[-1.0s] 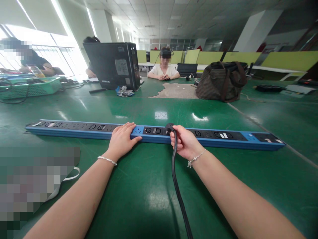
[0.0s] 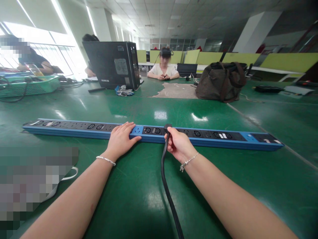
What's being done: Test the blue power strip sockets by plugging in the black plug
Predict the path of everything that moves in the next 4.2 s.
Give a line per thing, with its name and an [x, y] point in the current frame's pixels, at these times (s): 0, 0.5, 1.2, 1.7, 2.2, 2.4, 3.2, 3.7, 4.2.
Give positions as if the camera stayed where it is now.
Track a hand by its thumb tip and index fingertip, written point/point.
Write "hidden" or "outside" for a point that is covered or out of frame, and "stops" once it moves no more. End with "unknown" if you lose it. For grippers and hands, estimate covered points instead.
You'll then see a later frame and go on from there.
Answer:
right hand: [169, 129]/[166, 136] [170, 129]/[167, 136] [167, 132]/[164, 140] [167, 133]/[165, 141] [166, 130]/[166, 139] [167, 131]/[167, 139] [167, 132]/[162, 143] stops

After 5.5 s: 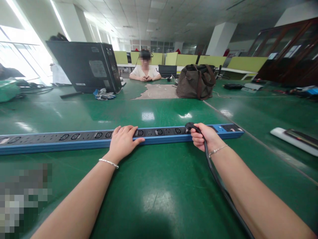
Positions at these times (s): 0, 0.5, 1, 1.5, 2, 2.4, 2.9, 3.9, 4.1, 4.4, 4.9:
black plug with cable: [190, 127] [188, 130] [187, 130] [188, 129] [190, 128] [212, 122] [220, 126] [214, 128] stops
right hand: [193, 126]/[194, 131] [190, 130]/[191, 135] [190, 130]/[191, 136] [191, 129]/[191, 138] [190, 126]/[191, 137] [214, 121]/[217, 130] [224, 127]/[230, 133] [216, 128]/[222, 133] [216, 129]/[222, 133] [217, 128]/[222, 134] [217, 128]/[215, 132]

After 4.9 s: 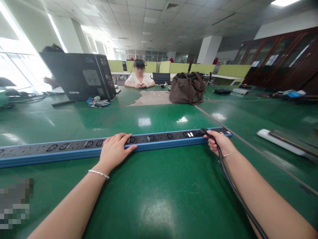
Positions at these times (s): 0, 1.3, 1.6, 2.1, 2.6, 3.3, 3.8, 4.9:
black plug with cable: [204, 132] [204, 132] [205, 132] [230, 115] [215, 130] [212, 131] stops
right hand: [207, 132]/[205, 136] [205, 130]/[205, 135] [206, 131]/[208, 135] [230, 119]/[226, 125] [219, 129]/[219, 134] [215, 130]/[215, 133] stops

